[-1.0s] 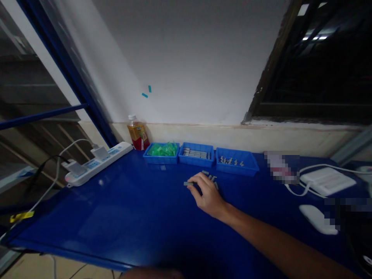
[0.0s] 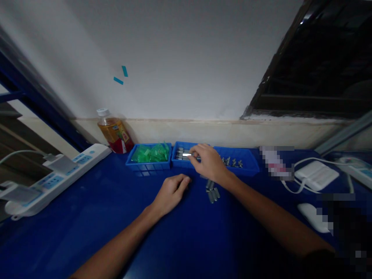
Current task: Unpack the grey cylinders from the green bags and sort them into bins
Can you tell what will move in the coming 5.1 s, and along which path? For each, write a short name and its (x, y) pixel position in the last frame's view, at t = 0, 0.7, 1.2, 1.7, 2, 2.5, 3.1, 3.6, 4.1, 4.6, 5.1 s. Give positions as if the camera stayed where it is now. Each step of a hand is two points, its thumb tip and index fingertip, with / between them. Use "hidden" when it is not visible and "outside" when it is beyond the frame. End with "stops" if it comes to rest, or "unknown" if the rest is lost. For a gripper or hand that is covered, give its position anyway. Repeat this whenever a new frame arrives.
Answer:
grey metal cylinder: hidden hidden hidden (207, 183) (205, 183) (206, 183) (209, 185) (206, 187) (205, 187) (202, 160) (181, 152)
left hand: (189, 177)/(191, 184) (195, 193)/(201, 188) (199, 180)/(206, 174) (204, 184)/(203, 185) (183, 157)/(187, 155) (176, 151)/(179, 151) (207, 190)/(209, 187) (203, 187)/(204, 186) (203, 190)/(202, 191) (206, 182)/(206, 180) (205, 179)/(204, 177)
right hand: (189, 157)/(190, 156) (181, 153)/(186, 156) (211, 186)/(210, 178) (207, 186)/(206, 184) (208, 186)/(208, 186) (210, 187)/(210, 188) (214, 184)/(211, 191) (209, 188)/(207, 188) (207, 191)/(205, 189) (203, 159)/(202, 158) (183, 159)/(182, 157)

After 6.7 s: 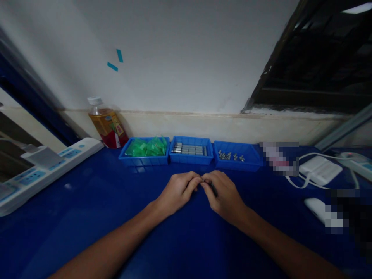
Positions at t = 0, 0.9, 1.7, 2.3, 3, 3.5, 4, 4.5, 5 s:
grey metal cylinder: hidden (205, 183) (202, 176) (204, 179) (186, 147) hidden hidden hidden hidden
grey metal cylinder: hidden hidden hidden hidden hidden hidden (198, 174) (198, 172) (192, 144)
left hand: (200, 179)/(201, 186) (202, 187)/(203, 184) (201, 181)/(204, 171) (201, 175)/(198, 185) (208, 196)/(215, 187) (208, 196)/(206, 191) (194, 171)/(194, 175) (195, 174)/(195, 175) (208, 196)/(213, 183)
right hand: (204, 184)/(202, 184) (218, 173)/(216, 170) (206, 178)/(205, 181) (204, 180)/(202, 177) (191, 147)/(190, 145) (189, 142)/(189, 142) (199, 180)/(197, 177) (199, 178)/(198, 172) (192, 147)/(193, 146)

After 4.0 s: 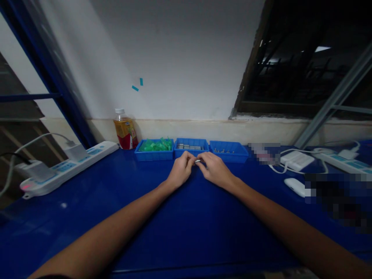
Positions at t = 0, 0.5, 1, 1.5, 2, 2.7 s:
grey metal cylinder: (198, 160) (197, 158) (192, 142) (184, 146) hidden hidden
grey metal cylinder: hidden hidden hidden hidden (201, 165) (188, 146)
grey metal cylinder: hidden hidden hidden hidden (206, 167) (209, 159)
left hand: (194, 158)/(194, 162) (195, 158)/(195, 161) (206, 176)/(209, 168) (207, 178)/(210, 169) (203, 169)/(202, 169) (187, 146)/(187, 146)
right hand: (198, 165)/(197, 163) (198, 163)/(198, 159) (192, 144)/(193, 145) (185, 146)/(188, 144) (206, 171)/(205, 169) (210, 164)/(208, 162)

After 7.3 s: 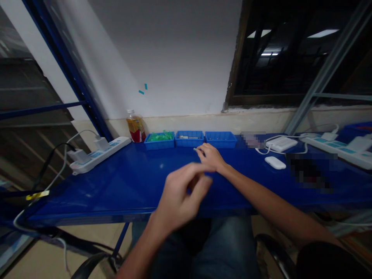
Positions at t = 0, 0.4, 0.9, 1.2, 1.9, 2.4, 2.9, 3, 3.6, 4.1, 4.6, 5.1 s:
grey metal cylinder: (196, 150) (202, 132) (184, 136) (184, 136) hidden hidden hidden hidden hidden hidden hidden hidden
grey metal cylinder: hidden hidden hidden hidden (202, 141) (201, 132) (185, 139) (184, 138) hidden hidden hidden hidden
left hand: (204, 165)/(206, 162) (202, 156)/(203, 155) (208, 157)/(216, 155) (207, 156)/(215, 155) (199, 140)/(201, 142) (199, 143)/(200, 143) (200, 152)/(205, 151) (201, 151)/(205, 151) (198, 141)/(200, 141) (202, 142)/(204, 144) (204, 148)/(206, 148) (201, 143)/(204, 147)
right hand: (197, 151)/(196, 153) (201, 133)/(200, 134) (188, 138)/(186, 139) (186, 139)/(185, 139) (202, 144)/(200, 140) (201, 134)/(199, 134) (188, 140)/(187, 141) (187, 141)/(187, 140) (202, 146)/(200, 144) (205, 142)/(206, 146) (215, 137)/(216, 138) (207, 143)/(206, 141)

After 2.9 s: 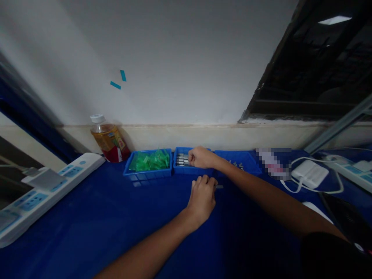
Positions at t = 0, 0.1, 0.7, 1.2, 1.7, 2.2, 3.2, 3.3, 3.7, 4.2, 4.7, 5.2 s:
grey metal cylinder: (219, 187) (219, 187) (214, 183) (217, 182) (218, 186) (218, 181) (193, 161) (189, 163) (188, 162) hidden hidden hidden
left hand: (211, 188)/(217, 186) (212, 187)/(217, 185) (210, 175)/(212, 174) (218, 180)/(219, 180) (219, 186)/(220, 184) (215, 178)/(217, 184) (214, 176)/(219, 184) (215, 177)/(220, 185) (218, 179)/(222, 188) (216, 197)/(220, 198) (194, 162)/(196, 162) (184, 158)/(189, 158)
right hand: (192, 164)/(191, 165) (190, 165)/(191, 164) (217, 187)/(214, 183) (222, 180)/(222, 185) (234, 168)/(235, 168) (225, 184)/(223, 178) (197, 162)/(196, 162) (194, 163)/(192, 163) (190, 163)/(191, 161) (217, 187)/(212, 188) (216, 184)/(212, 182) (216, 184)/(212, 185)

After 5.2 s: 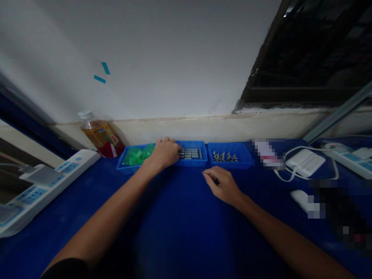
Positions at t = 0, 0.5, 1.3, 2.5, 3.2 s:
blue bin of grey cylinders: (188, 153) (188, 153) (189, 156) (199, 179) (199, 177)
left hand: (175, 151)/(182, 151) (176, 152)/(180, 150) (181, 170)/(193, 141) (192, 191)/(181, 169) (208, 192)/(202, 169)
right hand: (206, 176)/(202, 177) (205, 176)/(202, 178) (204, 177)/(201, 178) (220, 172)/(223, 165) (219, 175)/(218, 168)

